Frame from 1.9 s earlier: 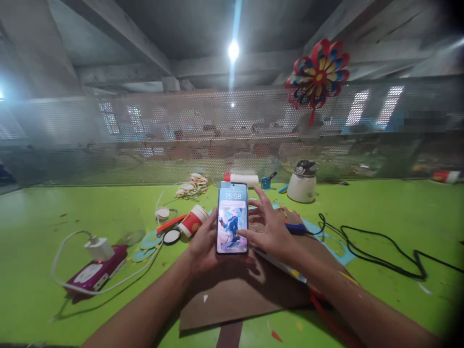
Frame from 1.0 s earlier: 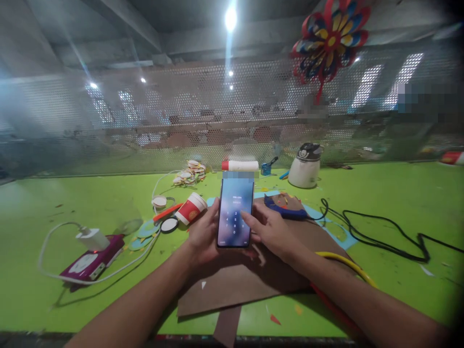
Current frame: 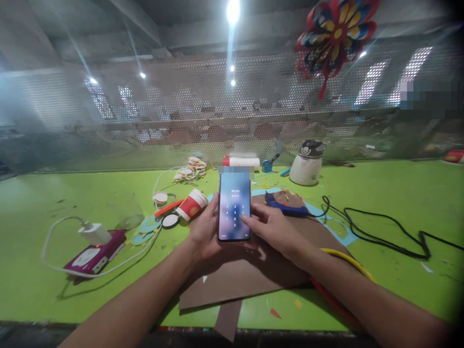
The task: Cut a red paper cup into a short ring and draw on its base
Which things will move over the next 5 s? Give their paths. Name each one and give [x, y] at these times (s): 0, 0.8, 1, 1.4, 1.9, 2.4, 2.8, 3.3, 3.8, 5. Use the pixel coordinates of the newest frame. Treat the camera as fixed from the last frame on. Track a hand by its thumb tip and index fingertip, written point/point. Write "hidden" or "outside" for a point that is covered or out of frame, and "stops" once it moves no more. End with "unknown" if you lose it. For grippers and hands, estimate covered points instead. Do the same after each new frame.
smartphone: [234, 205] [237, 206] [241, 206] [238, 207] [238, 207] [238, 207] [238, 208] [227, 201] [221, 197] [226, 202]
left hand: [222, 195]/[248, 202] [224, 196]/[251, 203] [228, 199]/[253, 205] [226, 197]/[252, 205] [226, 197]/[254, 205] [226, 198]/[251, 203] [225, 198]/[251, 203] [215, 192]/[242, 197] [209, 189]/[230, 192] [215, 192]/[238, 199]
right hand: [240, 218]/[236, 215] [241, 214]/[239, 217] [240, 209]/[240, 216] [239, 215]/[238, 216] [237, 221]/[239, 213] [239, 216]/[238, 214] [244, 210]/[238, 215] [253, 213]/[252, 215] [232, 244]/[231, 233] [248, 227]/[249, 240]

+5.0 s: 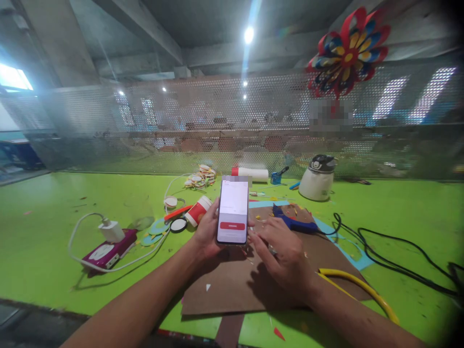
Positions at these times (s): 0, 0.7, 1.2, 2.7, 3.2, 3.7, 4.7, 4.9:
right hand: [254, 238]/[255, 251] [257, 237]/[253, 247] [258, 238]/[255, 249] [257, 238]/[253, 248] [257, 238]/[253, 248] [256, 238]/[253, 248] [258, 235]/[254, 227] [256, 235]/[253, 225]

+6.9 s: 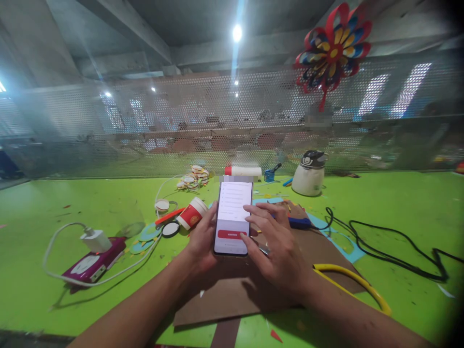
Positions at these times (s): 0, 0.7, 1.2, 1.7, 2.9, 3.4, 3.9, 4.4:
right hand: [248, 237]/[245, 223] [248, 234]/[245, 219] [250, 232]/[247, 216] [252, 229]/[249, 212] [249, 237]/[245, 224] [249, 238]/[245, 225] [244, 245]/[239, 226] [235, 257]/[231, 230]

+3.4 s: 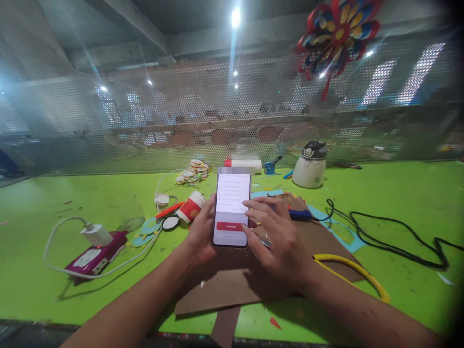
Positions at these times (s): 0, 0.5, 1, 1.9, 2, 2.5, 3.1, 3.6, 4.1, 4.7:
right hand: [248, 230]/[244, 217] [243, 237]/[238, 219] [234, 249]/[229, 223] [236, 246]/[234, 231] [238, 246]/[236, 238] [242, 243]/[238, 237] [231, 247]/[231, 218] [238, 244]/[238, 227] [246, 235]/[241, 226] [247, 231]/[243, 221]

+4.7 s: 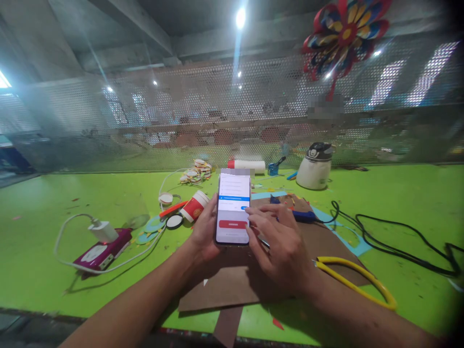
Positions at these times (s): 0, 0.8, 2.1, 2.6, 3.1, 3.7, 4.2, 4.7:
smartphone: [233, 207] [231, 205] [230, 205] [230, 205] [229, 205] [226, 202] [220, 206] [216, 205]
left hand: [223, 195]/[246, 199] [220, 194]/[243, 197] [221, 194]/[240, 197] [219, 194]/[240, 198] [220, 194]/[240, 198] [216, 192]/[242, 197] stops
right hand: [251, 231]/[246, 221] [247, 233]/[242, 219] [250, 232]/[255, 250] [249, 231]/[255, 250] [251, 230]/[255, 247] [253, 199]/[250, 205] [238, 188]/[239, 198] unknown

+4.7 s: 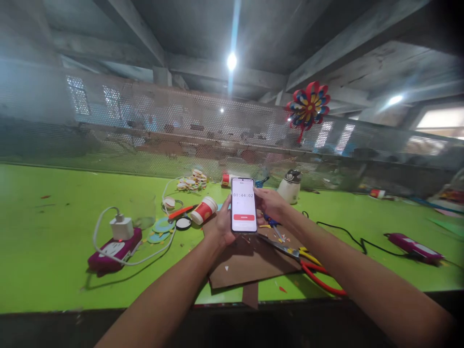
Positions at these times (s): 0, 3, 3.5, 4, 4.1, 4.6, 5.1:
smartphone: [244, 204] [216, 173] stops

